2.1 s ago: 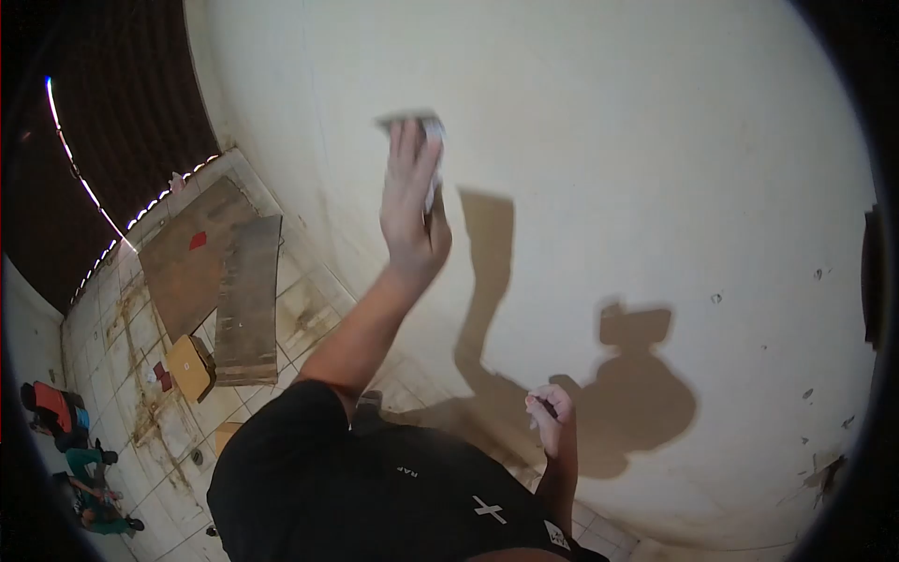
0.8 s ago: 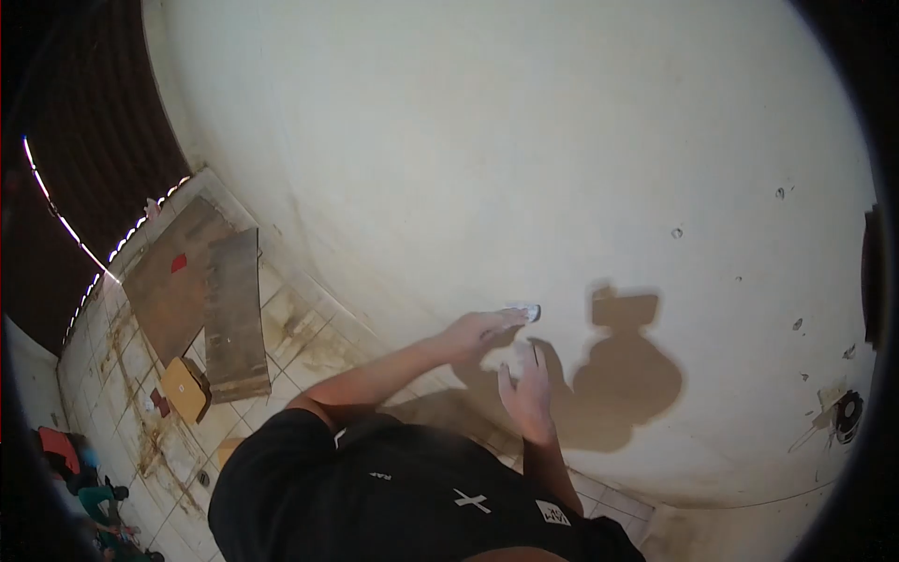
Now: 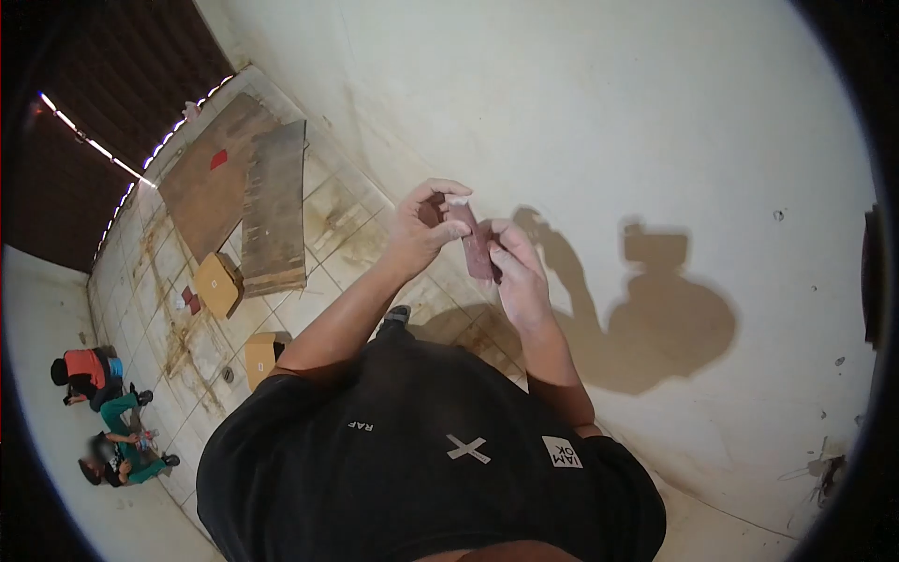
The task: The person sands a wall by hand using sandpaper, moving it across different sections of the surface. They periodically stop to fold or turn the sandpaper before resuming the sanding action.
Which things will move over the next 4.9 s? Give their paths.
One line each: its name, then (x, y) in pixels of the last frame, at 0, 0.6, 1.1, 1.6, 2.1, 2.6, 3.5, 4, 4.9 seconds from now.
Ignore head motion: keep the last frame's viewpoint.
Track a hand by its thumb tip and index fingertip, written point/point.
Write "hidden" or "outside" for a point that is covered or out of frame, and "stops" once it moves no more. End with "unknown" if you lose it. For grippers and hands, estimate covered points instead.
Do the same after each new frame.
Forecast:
folded maroon sandpaper with white printed backing: (471, 237) (472, 48) outside (502, 57) (527, 76) (612, 47) (536, 158) (454, 234) (497, 219)
left hand: (470, 222)/(466, 201) (436, 27)/(468, 48) (396, 50)/(443, 59) (367, 63)/(378, 82) (367, 104)/(378, 125) (364, 133)/(373, 150) (383, 158)/(396, 178) (441, 235)/(454, 212) (489, 230)/(501, 219)
right hand: (492, 241)/(478, 231) (470, 61)/(468, 35) outside (520, 75)/(510, 34) (535, 98)/(537, 52) (594, 81)/(620, 34) (528, 182)/(548, 152) (451, 225)/(454, 225) (521, 234)/(522, 209)

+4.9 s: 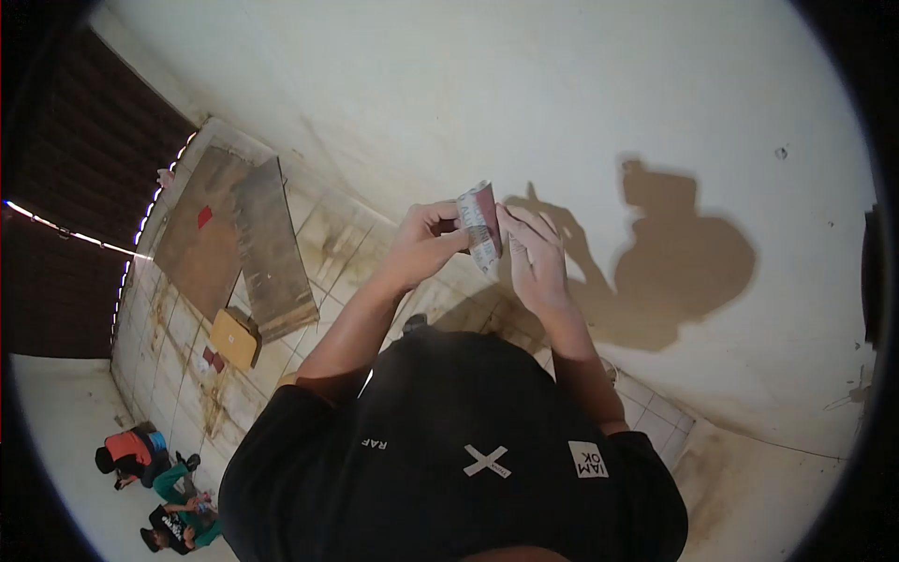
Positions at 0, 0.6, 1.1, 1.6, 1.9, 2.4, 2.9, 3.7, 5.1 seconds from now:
folded maroon sandpaper with white printed backing: (480, 225) (484, 204) (401, 54) outside outside outside (538, 74) outside outside
left hand: (476, 238)/(485, 223) (476, 230)/(483, 196) (415, 65)/(410, 35) outside outside outside (551, 99)/(550, 53) outside outside
right hand: (510, 233)/(504, 207) (490, 243)/(486, 231) (507, 233)/(513, 180) (578, 284)/(613, 252) (581, 296)/(614, 269) (577, 296)/(607, 269) (564, 291)/(564, 285) (581, 322)/(578, 314) (645, 298)/(616, 292)

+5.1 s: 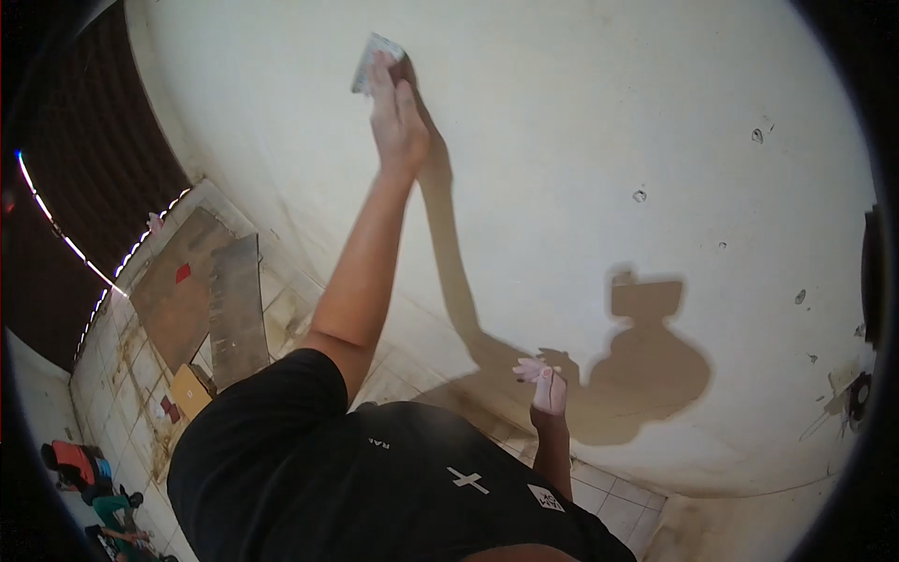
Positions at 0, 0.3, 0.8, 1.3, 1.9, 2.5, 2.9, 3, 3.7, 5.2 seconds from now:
folded maroon sandpaper with white printed backing: (379, 65) (448, 173) (425, 135) (411, 123) (381, 94) (396, 69) (447, 180) (446, 119) (477, 78) (334, 64)
left hand: (406, 91)/(389, 62) (456, 195)/(447, 159) (441, 157)/(422, 123) (428, 155)/(414, 121) (402, 130)/(391, 96) (423, 112)/(411, 70) (458, 205)/(459, 169) (458, 155)/(458, 112) (486, 131)/(494, 86) (350, 85)/(340, 59)
right hand: (546, 367)/(522, 365) (542, 354)/(520, 356) (547, 355)/(519, 368) (495, 328)/(469, 340) (488, 343)/(461, 360) (529, 362)/(487, 367) (536, 375)/(495, 378) (539, 379)/(496, 380) (529, 386)/(486, 385) (475, 350)/(458, 365)

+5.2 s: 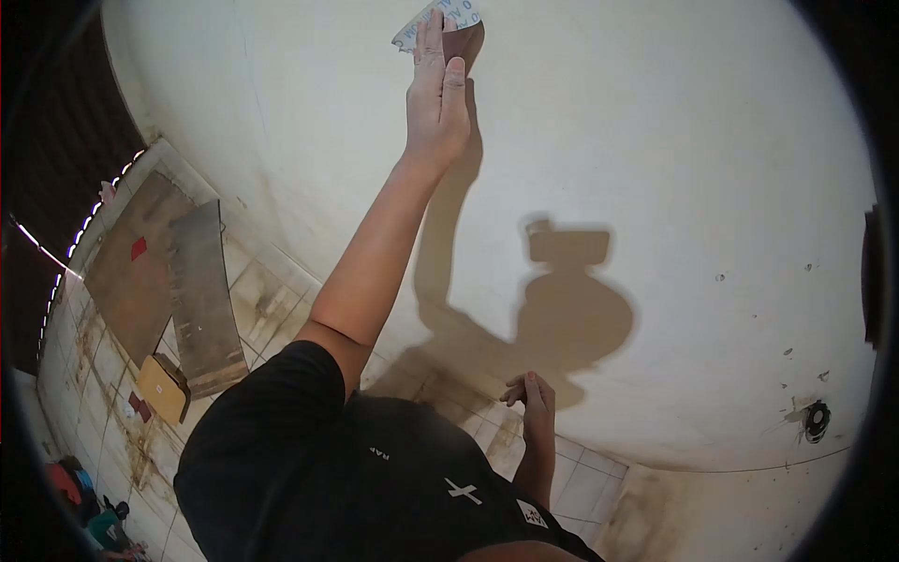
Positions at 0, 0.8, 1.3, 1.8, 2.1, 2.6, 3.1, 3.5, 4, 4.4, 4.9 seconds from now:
folded maroon sandpaper with white printed backing: (442, 30) (469, 109) (327, 66) (562, 317) (489, 307) (613, 330) (489, 241) (649, 265) (465, 194) (344, 299) (351, 249)
left hand: (463, 69)/(450, 25) (494, 151)/(488, 110) (356, 73)/(341, 64) (547, 353)/(573, 328) (479, 318)/(490, 314) (457, 340)/(463, 336) (422, 291)/(430, 297) (397, 271)/(406, 283) (369, 276)/(379, 268) (302, 296)/(373, 256) (341, 244)/(354, 239)
right hand: (532, 372)/(511, 386) (552, 386)/(537, 397) (585, 416)/(577, 422) (552, 387)/(550, 391) (505, 378)/(512, 368) (615, 345)/(615, 325) (497, 274)/(497, 229) (639, 289)/(658, 265) (484, 244)/(481, 208) (349, 298)/(352, 299) (396, 275)/(407, 289)

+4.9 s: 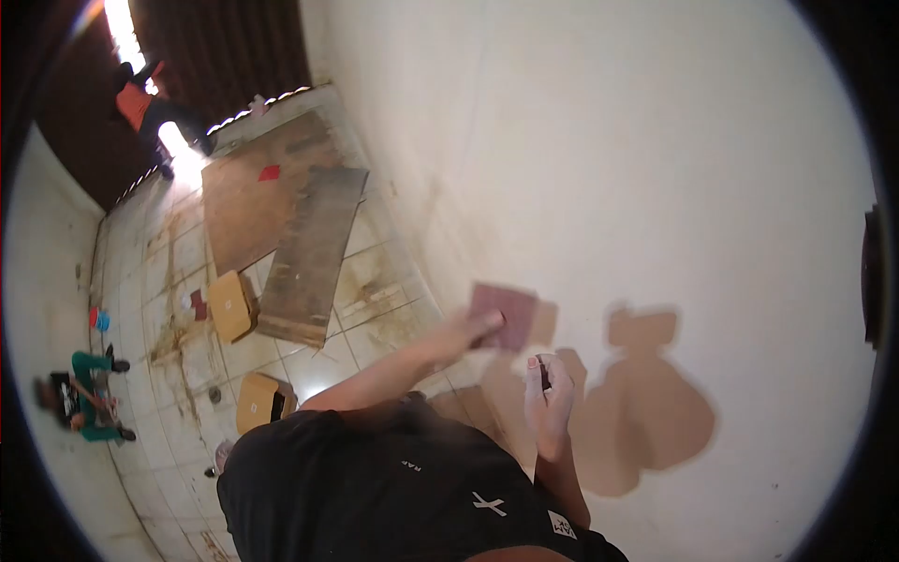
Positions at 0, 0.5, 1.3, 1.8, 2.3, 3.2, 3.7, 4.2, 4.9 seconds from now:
folded maroon sandpaper with white printed backing: (501, 318) (583, 131) (642, 188) (674, 308) (572, 197) (520, 106) (507, 128) (623, 290) (560, 451)
left hand: (498, 313)/(506, 307) (594, 165)/(580, 121) (639, 223)/(635, 175) (670, 341)/(665, 294) (585, 215)/(578, 203) (531, 129)/(517, 104) (518, 144)/(519, 139) (616, 317)/(618, 295) (548, 440)/(543, 440)
right hand: (530, 361)/(532, 374) (577, 368)/(563, 377) (608, 405)/(593, 417) (619, 455)/(604, 467) (618, 455)/(602, 464) (587, 374)/(571, 390) (569, 347)/(555, 366) (599, 410)/(594, 406) (556, 482)/(568, 440)

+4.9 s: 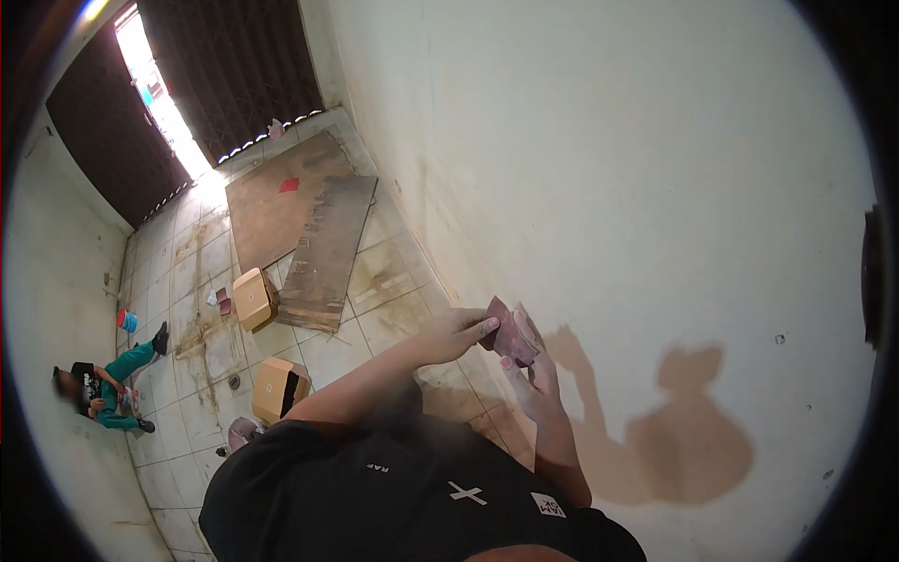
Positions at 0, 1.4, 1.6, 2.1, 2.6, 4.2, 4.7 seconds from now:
folded maroon sandpaper with white printed backing: (511, 332) (531, 106) (501, 97) (363, 118) (375, 94) (366, 28) (383, 31)
left hand: (497, 319)/(501, 333) (338, 192)/(352, 201) (333, 187)/(346, 197) (349, 112)/(361, 107) (369, 82)/(381, 88) (370, 32)/(367, 26) (387, 32)/(385, 26)
right hand: (505, 356)/(515, 316) (524, 126)/(526, 89) (495, 111)/(499, 80) (375, 111)/(372, 112) (384, 96)/(385, 102) (383, 80)/(383, 86) (398, 106)/(397, 111)

